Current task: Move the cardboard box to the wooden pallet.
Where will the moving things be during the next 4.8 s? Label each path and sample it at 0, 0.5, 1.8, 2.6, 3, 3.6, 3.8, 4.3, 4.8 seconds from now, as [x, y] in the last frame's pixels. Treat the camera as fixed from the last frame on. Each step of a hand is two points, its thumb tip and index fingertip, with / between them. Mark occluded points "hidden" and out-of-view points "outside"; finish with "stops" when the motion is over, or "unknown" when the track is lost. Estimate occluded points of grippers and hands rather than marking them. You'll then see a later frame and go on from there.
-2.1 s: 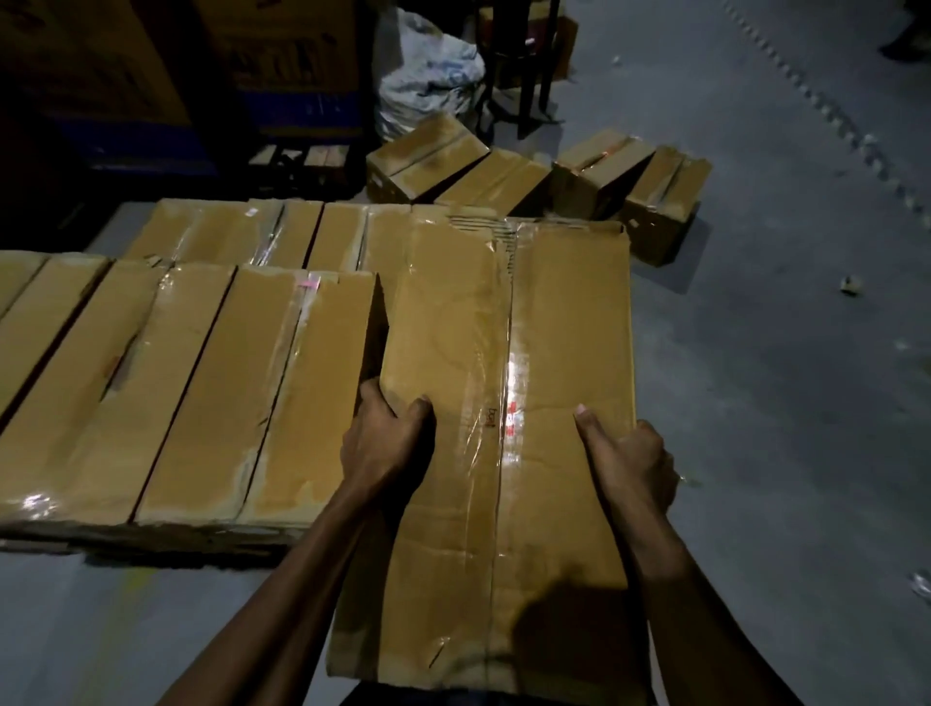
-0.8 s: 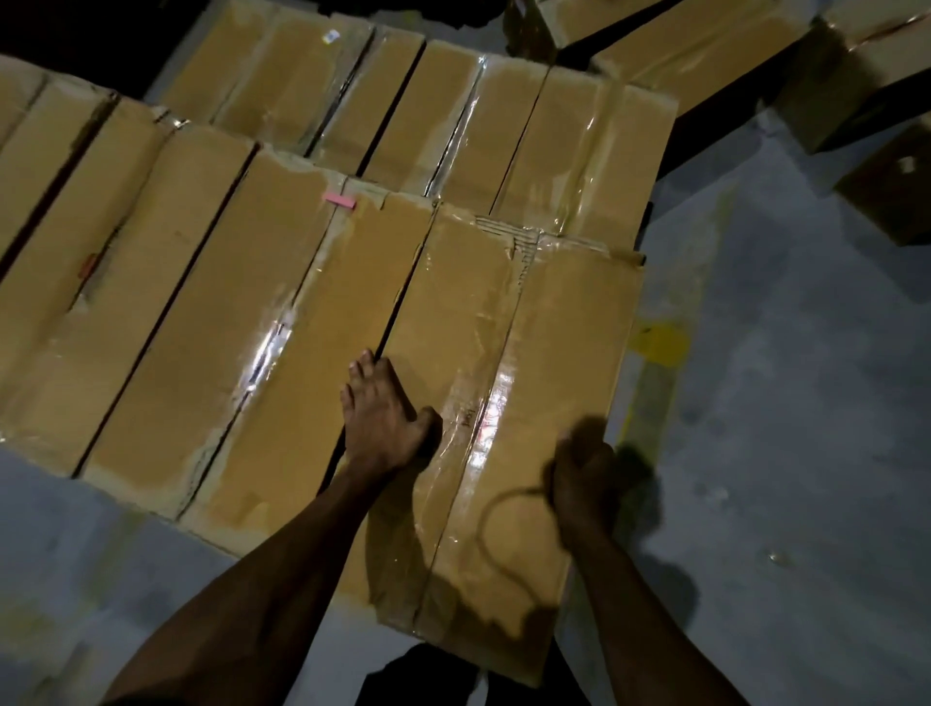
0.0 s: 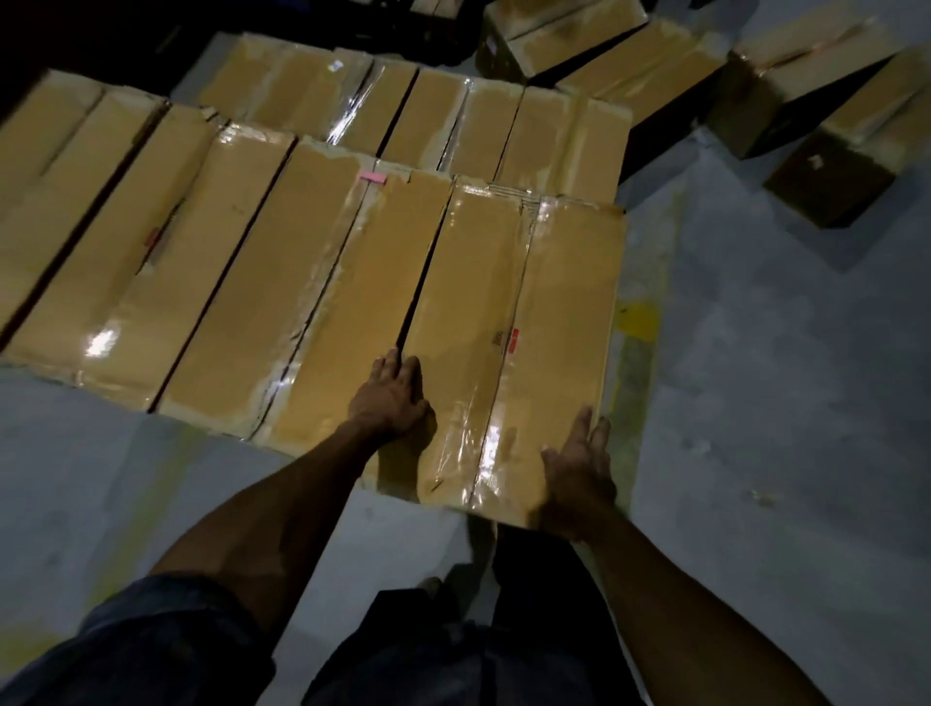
brown cardboard box with clear tape and red mark: [509, 349] [510, 339] [507, 336] [482, 335] [482, 335] [482, 335] [482, 335] [482, 335] hidden
left hand: [428, 399]/[406, 350] [376, 496]/[375, 425] [364, 478]/[372, 418] [457, 608]/[445, 560] [580, 684]/[559, 639] outside/[870, 640] outside/[893, 526] outside outside
right hand: [544, 447]/[591, 406] [507, 539]/[567, 471] [505, 525]/[556, 470] [569, 675]/[605, 644] outside outside outside outside outside

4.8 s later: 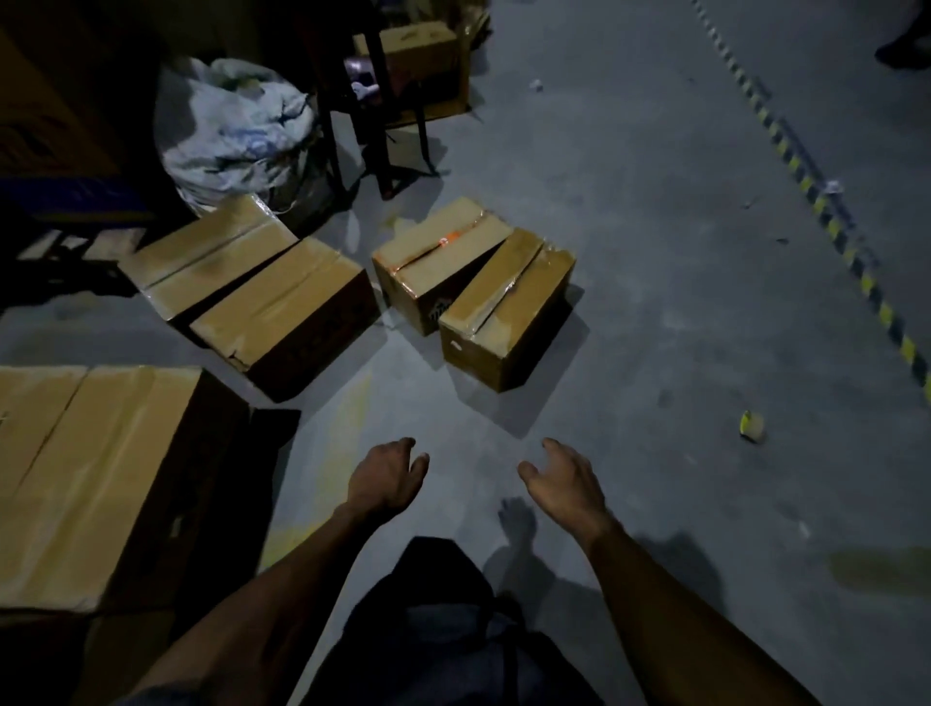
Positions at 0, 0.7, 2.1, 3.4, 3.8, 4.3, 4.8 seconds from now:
brown cardboard box with torn corrugated patch: [509, 306] [509, 306] [511, 303] [501, 345] [498, 333] [492, 346] [474, 450]
left hand: [422, 453]/[406, 438] [487, 229]/[469, 244] [520, 225]/[523, 235] [527, 289]/[537, 309] [539, 260]/[547, 286] [608, 196]/[633, 240] [579, 287]/[611, 341]
right hand: [523, 460]/[547, 438] [550, 211]/[558, 205] [511, 175]/[501, 182] [501, 272]/[485, 273] [504, 242]/[486, 244] [550, 158]/[516, 172] [499, 247]/[464, 263]

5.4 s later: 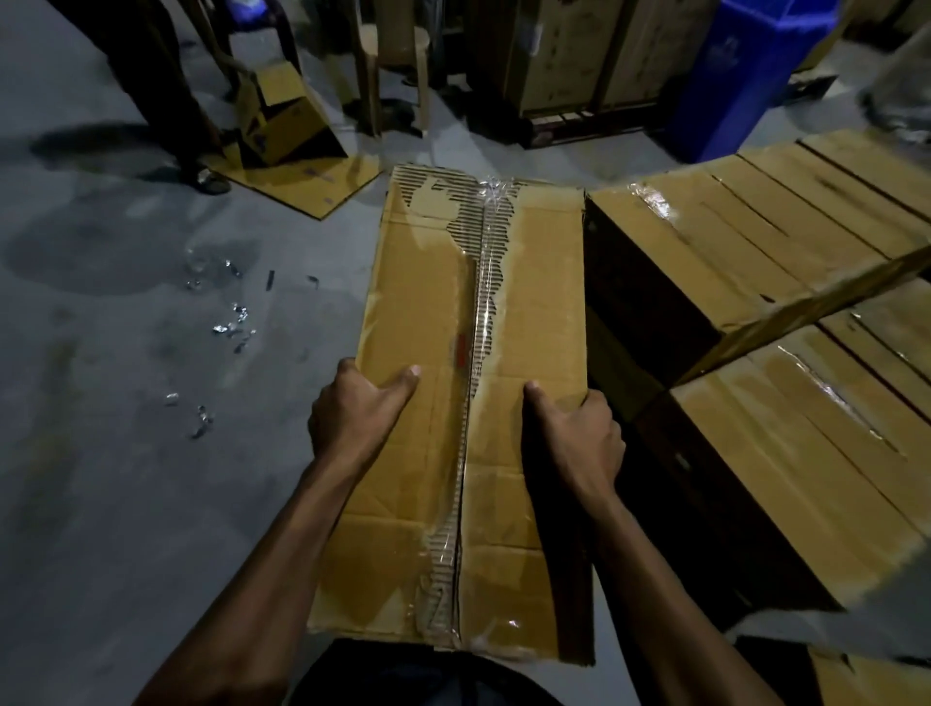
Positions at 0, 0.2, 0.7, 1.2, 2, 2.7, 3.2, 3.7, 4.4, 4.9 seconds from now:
brown cardboard box with torn corrugated patch: [468, 408] [454, 303] [493, 154] [558, 68] [666, 28] [778, 10] [870, 16] outside outside outside
left hand: [417, 363]/[364, 366] [413, 256]/[371, 267] [473, 113]/[440, 131] [544, 34]/[518, 51] [666, 4]/[648, 14] outside/[766, 4] outside/[873, 9] outside outside outside
right hand: [530, 374]/[568, 390] [508, 269]/[540, 297] [534, 135]/[555, 164] [595, 53]/[604, 78] [699, 18]/[702, 42] outside/[807, 18] [890, 12]/[882, 32] outside outside outside

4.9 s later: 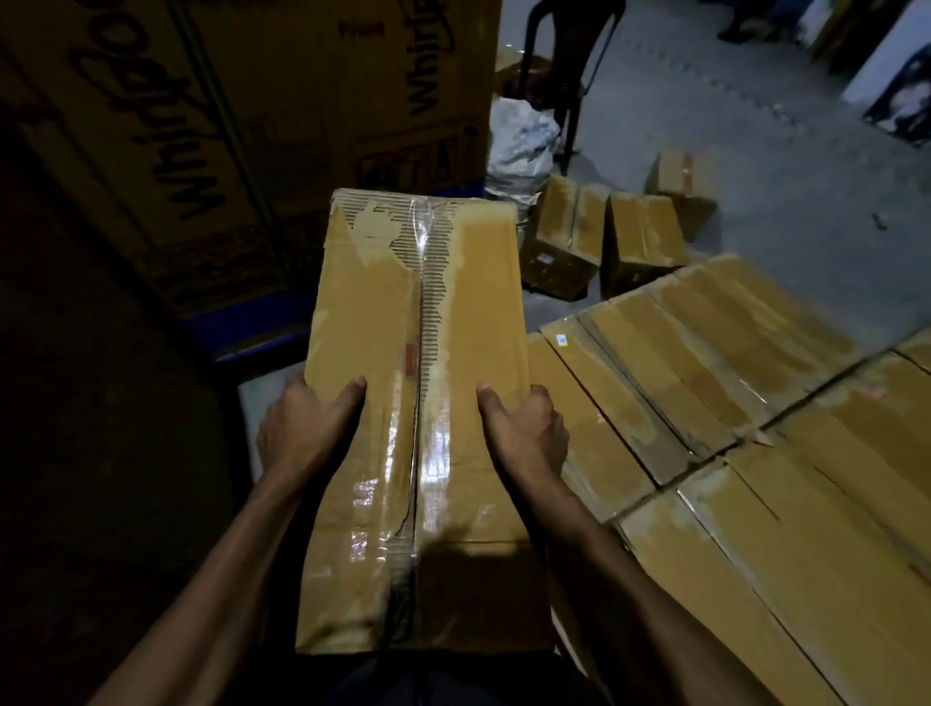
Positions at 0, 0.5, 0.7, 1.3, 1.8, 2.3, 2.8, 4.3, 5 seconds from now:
brown cardboard box with torn corrugated patch: [420, 419] [426, 222] [443, 196] [552, 206] [598, 221] [583, 252] [570, 295] [574, 339] [568, 333]
left hand: [360, 371]/[320, 377] [433, 239]/[409, 244] [460, 214]/[441, 216] [570, 212]/[555, 208] [622, 226]/[615, 224] [623, 258]/[629, 259] [604, 305]/[623, 308] [596, 351]/[619, 353] [595, 341]/[626, 343]
right hand: [486, 379]/[518, 393] [504, 271]/[523, 303] [520, 256]/[534, 288] [601, 266]/[605, 299] [623, 270]/[617, 303] [576, 287]/[555, 309] [544, 332]/[520, 353] [530, 376]/[516, 395] [533, 370]/[521, 401]

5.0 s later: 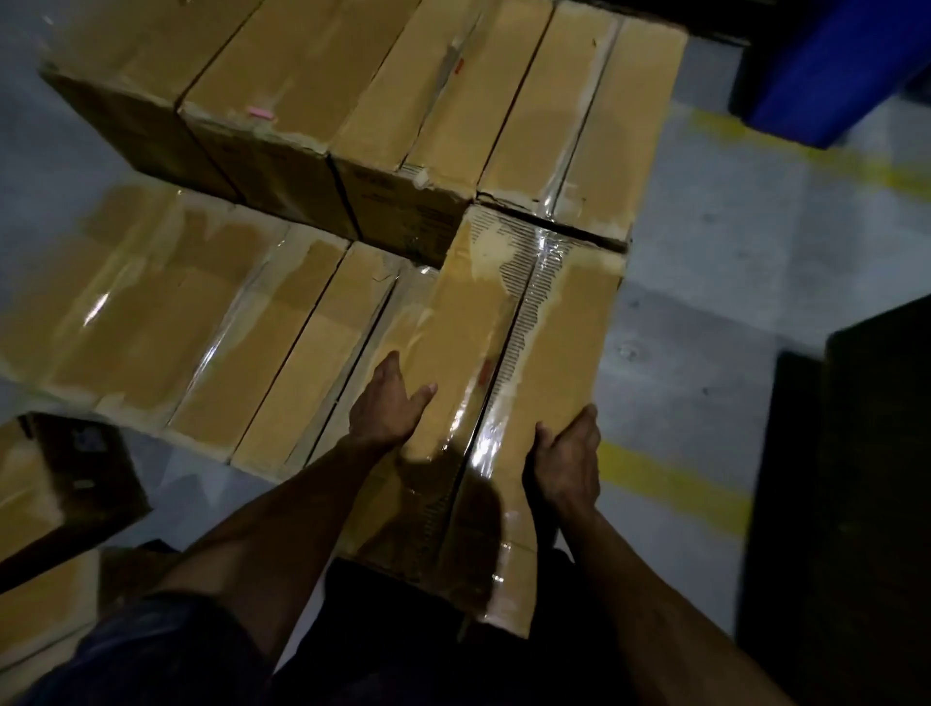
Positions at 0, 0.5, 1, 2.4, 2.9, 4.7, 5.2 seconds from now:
brown cardboard box with torn corrugated patch: [483, 405] [496, 392] [501, 387] [506, 380] stops
brown cardboard box with pale feathered tape marks: [58, 609] [58, 609] [58, 609] [58, 609] [58, 609] [58, 609] [35, 676]
left hand: [434, 381]/[391, 351] [388, 532]/[378, 450] [364, 561]/[378, 470] [173, 564]/[160, 543] [29, 693]/[18, 698] outside unknown
right hand: [545, 421]/[591, 405] [458, 558]/[512, 502] [466, 615]/[506, 529] [275, 539]/[328, 498] [174, 558]/[209, 496] outside outside/[31, 587]

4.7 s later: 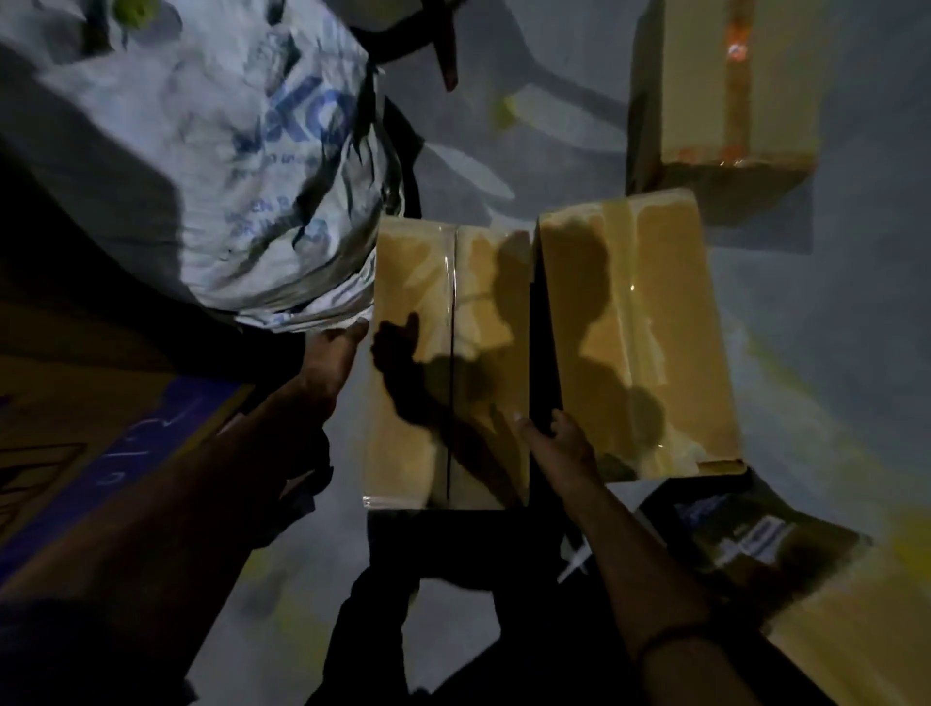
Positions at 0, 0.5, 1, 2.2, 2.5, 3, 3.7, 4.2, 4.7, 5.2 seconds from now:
brown cardboard box with pale feathered tape marks: [448, 364] [448, 361] [444, 366] [439, 415] [590, 528] outside outside outside outside outside
right hand: [513, 408]/[540, 412] [488, 393]/[523, 402] [487, 408]/[529, 407] [584, 617]/[650, 645] outside unknown

